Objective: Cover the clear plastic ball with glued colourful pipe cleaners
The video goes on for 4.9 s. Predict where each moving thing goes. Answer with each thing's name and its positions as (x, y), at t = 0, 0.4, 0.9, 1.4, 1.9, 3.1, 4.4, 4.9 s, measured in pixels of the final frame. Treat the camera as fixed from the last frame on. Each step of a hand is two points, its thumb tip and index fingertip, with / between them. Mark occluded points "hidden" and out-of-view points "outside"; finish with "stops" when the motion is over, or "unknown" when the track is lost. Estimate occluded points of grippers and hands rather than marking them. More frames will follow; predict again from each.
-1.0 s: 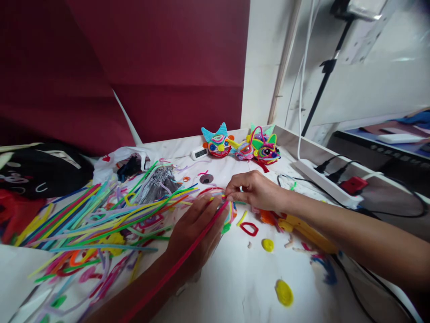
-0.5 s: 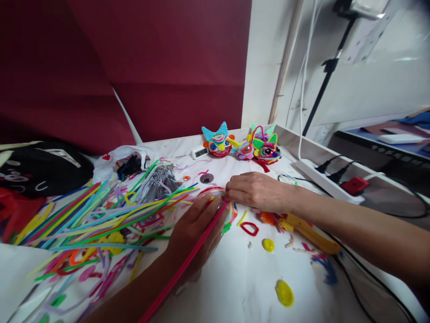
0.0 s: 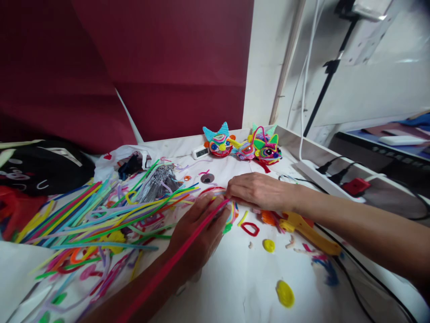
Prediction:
long hot pink pipe cleaner: (180, 254) (161, 251) (148, 224) (147, 222) (174, 195) (197, 270) (230, 272) (228, 270)
left hand: (220, 222)/(230, 209) (219, 223)/(231, 210) (220, 223)/(232, 209) (221, 224)/(235, 210) (217, 217)/(209, 206) (222, 223)/(230, 214) stops
right hand: (230, 201)/(228, 202) (230, 198)/(229, 202) (228, 198)/(229, 200) (234, 197)/(228, 194) (230, 195)/(225, 188) (230, 196)/(224, 189) (229, 200)/(226, 194) (235, 196)/(228, 194)

